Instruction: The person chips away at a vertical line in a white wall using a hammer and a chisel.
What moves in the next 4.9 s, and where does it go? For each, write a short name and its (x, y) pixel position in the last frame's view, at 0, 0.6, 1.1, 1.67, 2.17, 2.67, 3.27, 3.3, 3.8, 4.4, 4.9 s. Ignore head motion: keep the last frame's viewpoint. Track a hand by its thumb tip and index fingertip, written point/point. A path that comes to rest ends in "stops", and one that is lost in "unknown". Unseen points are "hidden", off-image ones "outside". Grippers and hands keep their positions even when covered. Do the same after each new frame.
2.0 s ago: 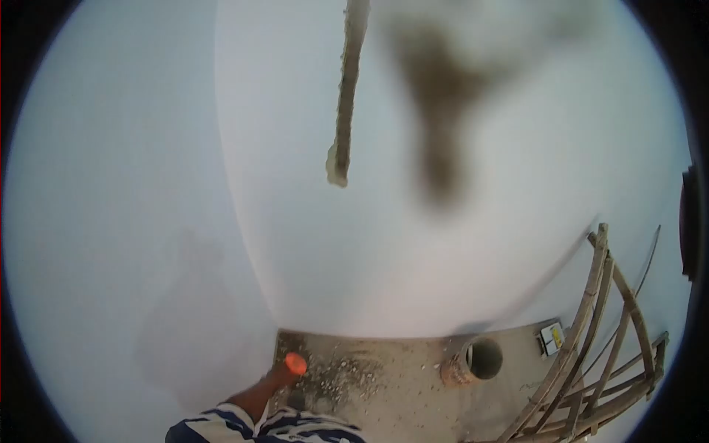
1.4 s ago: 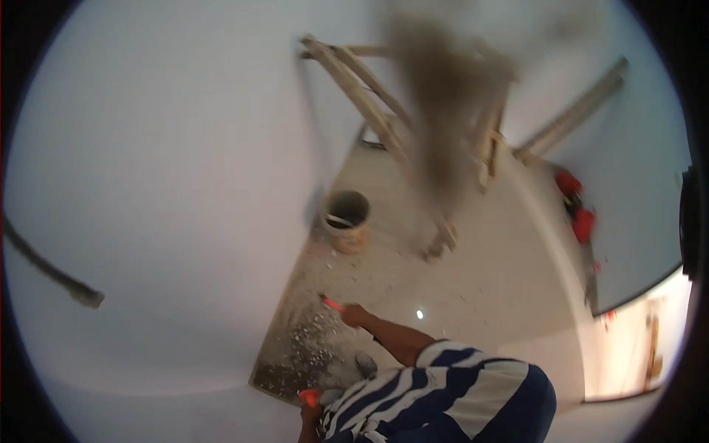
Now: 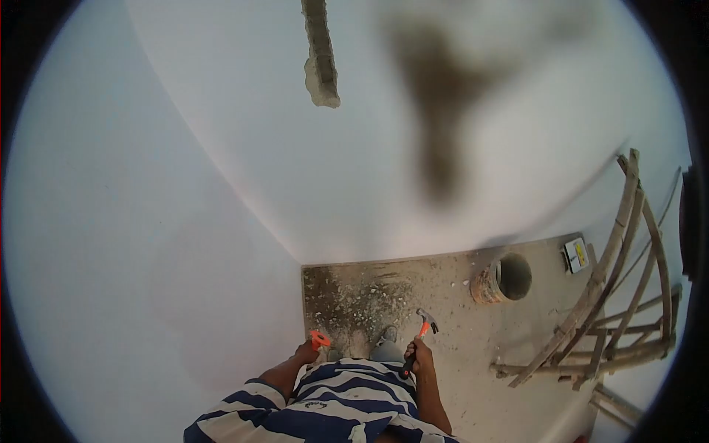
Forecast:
chisel with orange hand guard: (319, 339) (338, 266) (333, 198) (335, 184) (330, 173) (334, 175) (334, 196) (333, 196) (332, 194) (337, 201) (337, 203)
claw hammer with orange and black handle: (421, 334) (450, 295) (425, 275) (439, 283) (446, 344) (374, 269) (381, 306) (384, 305) (455, 426) (378, 270) (412, 309)
left hand: (319, 353)/(315, 346) (341, 276)/(337, 261) (344, 189)/(341, 179) (343, 177)/(339, 165) (341, 168)/(335, 154) (340, 175)/(339, 159) (341, 189)/(338, 181) (341, 188)/(338, 180) (342, 185)/(338, 177) (341, 185)/(338, 177) (345, 194)/(343, 186)
right hand: (416, 335)/(414, 342) (445, 297)/(444, 302) (411, 291)/(408, 299) (417, 300)/(412, 296) (387, 296)/(392, 302) (363, 281)/(368, 287) (365, 312)/(366, 316) (367, 312)/(368, 315) (430, 402)/(417, 366) (367, 277)/(372, 286) (394, 302)/(390, 318)

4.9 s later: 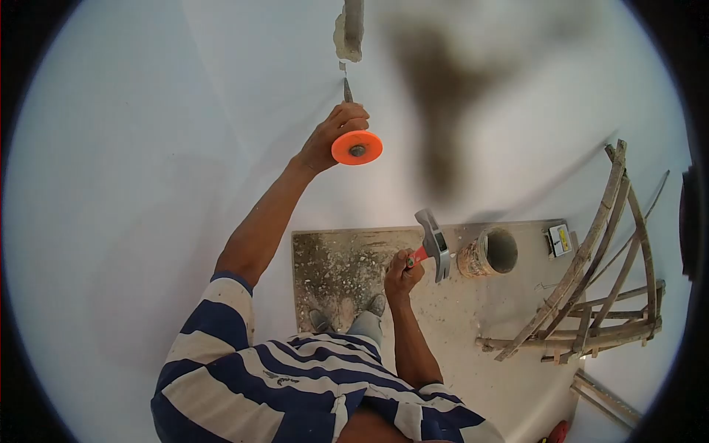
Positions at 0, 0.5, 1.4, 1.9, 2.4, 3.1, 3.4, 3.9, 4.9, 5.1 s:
chisel with orange hand guard: (356, 145) (363, 138) (359, 149) (359, 151) (356, 146) (382, 128) (388, 125) (396, 126) (404, 134) (401, 150)
claw hammer with orange and black handle: (419, 256) (415, 244) (402, 260) (455, 315) (382, 209) (436, 254) (484, 253) (543, 283) (419, 226) (433, 248)
left hand: (363, 139)/(364, 129) (366, 134)/(367, 123) (364, 144)/(365, 135) (364, 143)/(364, 135) (362, 145)/(360, 137) (387, 122)/(390, 112) (389, 121)/(393, 109) (395, 120)/(400, 109) (398, 121)/(407, 110) (397, 141)/(404, 132)
right hand: (403, 249)/(397, 266) (388, 208)/(393, 217) (383, 261)/(381, 278) (424, 273)/(409, 277) (383, 221)/(387, 234) (417, 254)/(408, 270) (472, 255)/(452, 261) (505, 246)/(475, 246) (401, 220)/(398, 238) (417, 246)/(409, 257)

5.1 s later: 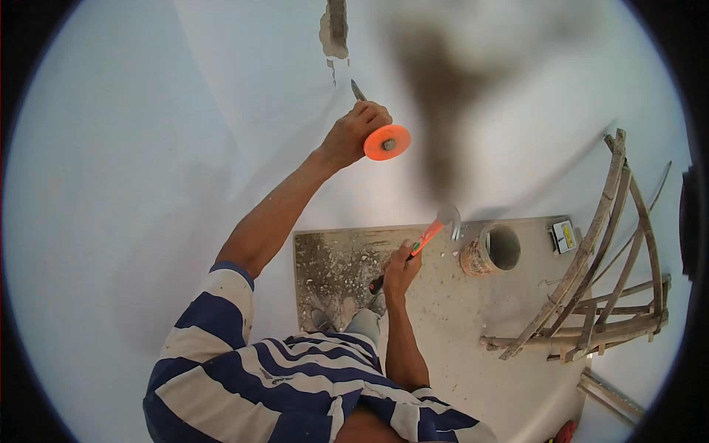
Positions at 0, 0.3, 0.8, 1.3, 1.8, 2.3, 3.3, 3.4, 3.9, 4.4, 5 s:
chisel with orange hand guard: (385, 141) (380, 127) (377, 124) (379, 127) (379, 131) (381, 131) (378, 159) (383, 151) (381, 143) stops
claw hammer with orange and black handle: (424, 239) (428, 237) (396, 182) (399, 214) (425, 251) (537, 281) (449, 255) (442, 256) (438, 249) (428, 221) (531, 297)
left hand: (382, 132)/(387, 123) (380, 122)/(383, 113) (377, 121)/(382, 110) (375, 119)/(379, 110) (379, 127)/(383, 118) (379, 126)/(384, 115) (373, 148)/(379, 140) (378, 140)/(384, 132) (375, 134)/(382, 124) stops
right hand: (407, 238)/(400, 249) (420, 241)/(405, 249) (383, 200)/(380, 208) (378, 218)/(371, 233) (416, 251)/(398, 261) (541, 286)/(507, 263) (446, 252)/(424, 258) (440, 253)/(418, 260) (437, 248)/(414, 256) (404, 205)/(399, 213) (453, 229)/(430, 236)

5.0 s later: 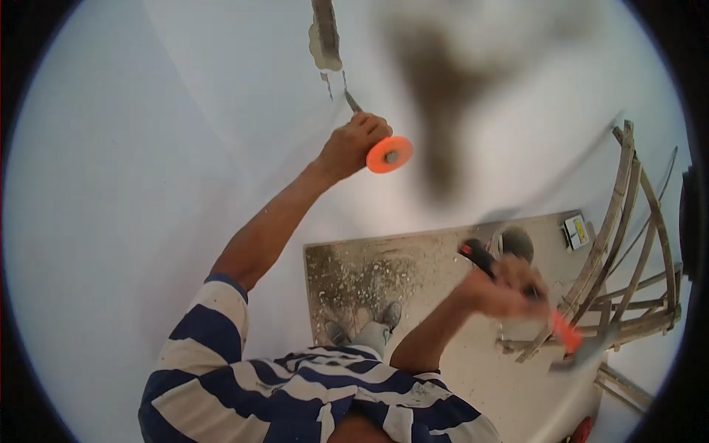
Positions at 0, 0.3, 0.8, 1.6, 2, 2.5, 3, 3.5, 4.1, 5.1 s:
chisel with orange hand guard: (388, 153) (395, 161) (337, 312) (282, 33) (317, 17) (309, 23) (304, 43) (309, 43) (310, 40) (320, 32)
claw hammer with orange and black handle: (548, 313) (456, 264) (435, 406) (545, 263) (526, 141) outside (485, 32) (428, 21) (419, 7) outside
left hand: (381, 144)/(385, 136) (384, 154)/(389, 145) (335, 325)/(335, 313) (321, 48)/(312, 56) (341, 33)/(336, 36) (339, 36)/(334, 38) (334, 50)/(328, 52) (336, 53)/(330, 54) (336, 49)/(332, 49) (344, 42)/(337, 44)
right hand: (466, 247)/(443, 253) (441, 267)/(430, 281) (426, 406)/(431, 405) (536, 274)/(526, 286) (536, 191)/(518, 198) (418, 33)/(445, 58) (479, 67)/(491, 95) (446, 86)/(455, 80) (404, 47)/(420, 71) (391, 24)/(415, 44)

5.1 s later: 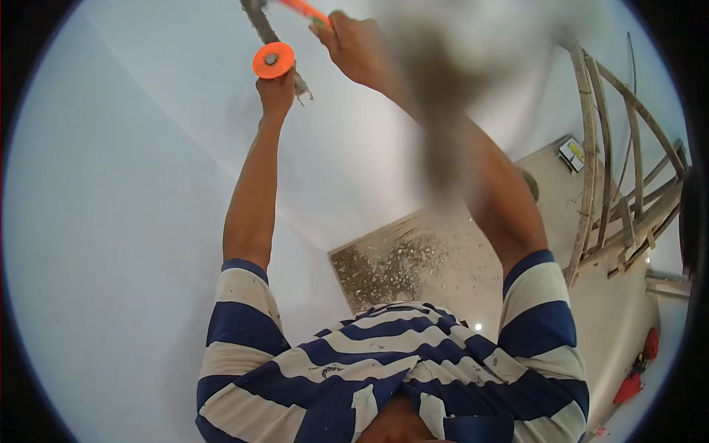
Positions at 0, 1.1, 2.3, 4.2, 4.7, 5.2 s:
chisel with orange hand guard: (274, 61) (271, 60) hidden hidden (332, 246) (354, 137)
claw hammer with orange and black handle: (316, 17) (313, 17) hidden hidden (442, 202) (465, 204)
left hand: (293, 62)/(289, 65) (291, 64)/(289, 70) (318, 248)/(317, 243) unknown
right hand: (310, 40)/(333, 44) (299, 44)/(323, 49) (423, 154)/(427, 155) unknown

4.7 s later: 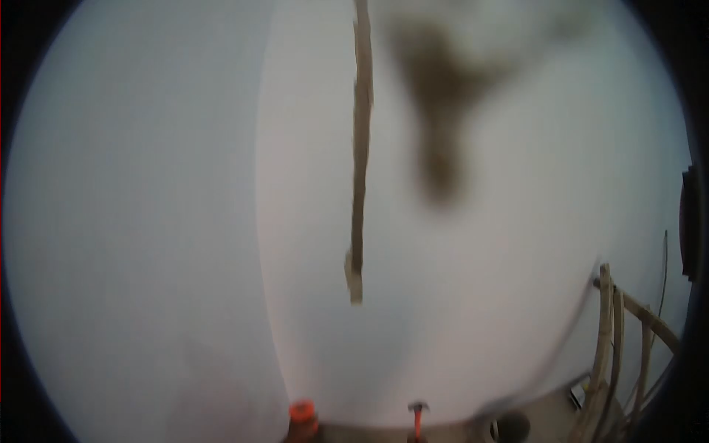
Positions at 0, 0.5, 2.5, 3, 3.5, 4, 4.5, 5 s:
chisel with orange hand guard: (301, 411) (362, 350) (348, 295) (352, 301) (352, 306) (352, 299) (344, 302) (345, 311)
claw hammer with orange and black handle: (418, 425) (435, 433) (378, 329) (393, 355) (414, 391) (425, 401) (366, 346) (380, 363)
left hand: (312, 392)/(312, 393) (368, 350)/(370, 338) (353, 292)/(352, 274) (357, 307)/(356, 296) (355, 311)/(354, 297) (354, 304)/(353, 289) (350, 303)/(348, 290) (350, 319)/(349, 307)
right hand: (409, 438)/(408, 442) (427, 441)/outside (365, 346)/(371, 352) (378, 363)/(380, 372) (406, 396)/(399, 407) (440, 370)/(431, 372) (376, 359)/(380, 365) (366, 372)/(369, 384)

